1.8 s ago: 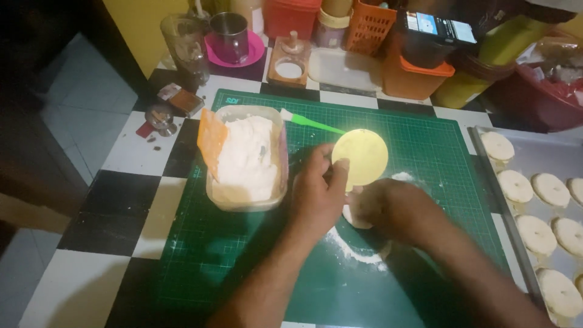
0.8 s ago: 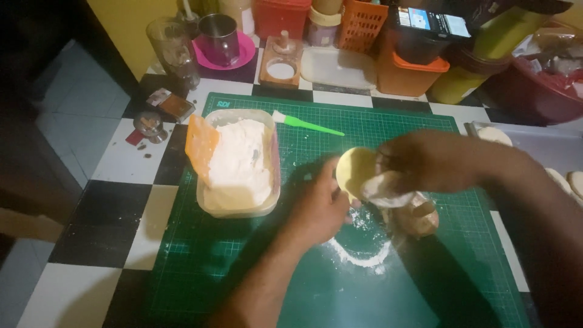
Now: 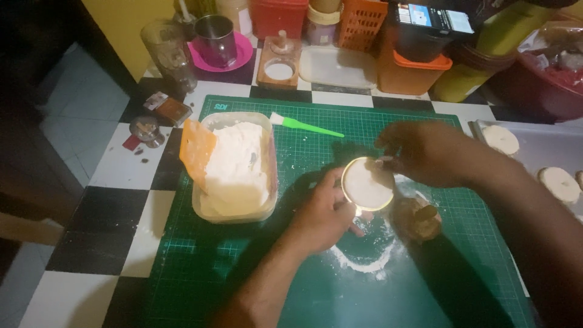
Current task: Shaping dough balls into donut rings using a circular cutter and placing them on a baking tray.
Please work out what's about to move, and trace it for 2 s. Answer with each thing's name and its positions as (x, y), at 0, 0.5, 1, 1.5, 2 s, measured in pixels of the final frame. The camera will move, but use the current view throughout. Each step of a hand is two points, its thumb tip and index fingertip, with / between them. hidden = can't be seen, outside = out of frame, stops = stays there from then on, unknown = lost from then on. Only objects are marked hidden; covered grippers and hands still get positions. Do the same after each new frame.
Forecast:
yellow round plastic lid: (367, 185) (365, 189) (364, 190) (364, 199) (358, 180)
round donut dough piece: (368, 183) (366, 187) (365, 187) (365, 197) (358, 177)
left hand: (350, 206)/(355, 173) (359, 190)/(356, 177) (356, 187)/(353, 175) (347, 180)/(356, 182) (337, 171)/(345, 164)
right hand: (382, 165)/(379, 151) (381, 171)/(376, 172) (379, 182)/(375, 176) (374, 178)/(369, 182) (396, 166)/(381, 177)

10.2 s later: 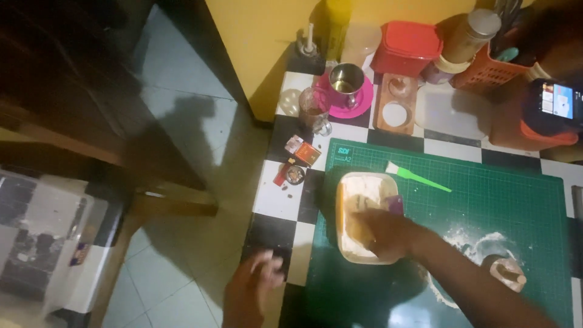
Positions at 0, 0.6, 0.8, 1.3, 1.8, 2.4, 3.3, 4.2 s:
round donut dough piece: (361, 230) (359, 225) (370, 221) (370, 238) (377, 235) (399, 247) (474, 281) (468, 299)
round wooden dough press with handle: (507, 273) (507, 273) (507, 273) (507, 273) (507, 273) (507, 273) hidden (472, 272)
left hand: (276, 273)/(274, 257) (318, 195)/(315, 185) (315, 192)/(319, 188) (327, 202)/(328, 192) (326, 203)/(326, 193) (317, 198)/(317, 186) (457, 273)/(459, 262) (461, 263)/(466, 250)
right hand: (371, 245)/(353, 216) (369, 237)/(356, 218) (377, 235)/(362, 213) (370, 241)/(362, 220) (384, 234)/(369, 218) (400, 244)/(379, 223) (478, 269)/(462, 258) (479, 271)/(471, 263)

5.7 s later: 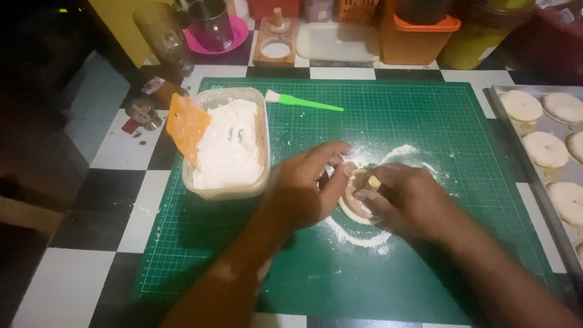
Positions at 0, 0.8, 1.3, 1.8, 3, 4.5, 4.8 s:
round wooden dough press with handle: (366, 194) (360, 195) (362, 197) (367, 199) (384, 184) (416, 169) (417, 167)
right hand: (367, 189)/(364, 190) (360, 193)/(355, 186) (360, 194)/(359, 194) (364, 192)/(362, 192) (377, 187)/(376, 183) (415, 165)/(414, 166) (414, 178)/(405, 169)

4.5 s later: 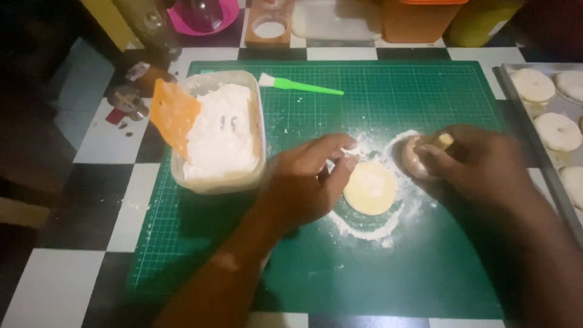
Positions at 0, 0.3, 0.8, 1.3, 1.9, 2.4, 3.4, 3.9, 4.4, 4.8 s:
right hand: (422, 152)/(420, 153) (420, 167)/(411, 157) (375, 199)/(372, 192) (377, 214)/(387, 215) (374, 214)/(378, 208) (377, 207)/(379, 207) (371, 213)/(375, 202) (378, 196)/(361, 167) (381, 196)/(382, 182) (390, 217)/(383, 187)

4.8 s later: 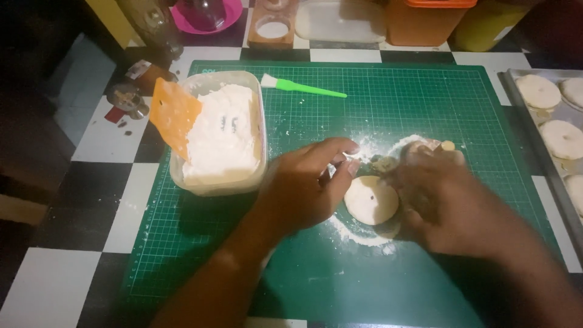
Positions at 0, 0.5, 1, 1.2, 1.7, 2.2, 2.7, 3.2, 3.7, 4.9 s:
round donut dough piece: (372, 200) (369, 201) (360, 197) (361, 199) (359, 189) (357, 202) (362, 201) (359, 195) (361, 202) (368, 198)
round wooden dough press with handle: (436, 156) (436, 156) (436, 156) (436, 156) (436, 156) (436, 156) (436, 156) (436, 156) (436, 156) (407, 166)
right hand: (391, 223)/(385, 193) (372, 232)/(393, 229) (381, 227)/(380, 228) (391, 219)/(383, 226) (376, 230)/(385, 225) (364, 240)/(371, 221) (364, 234)/(366, 214) (371, 224)/(371, 216) (370, 227)/(366, 211) (401, 162)/(384, 178)

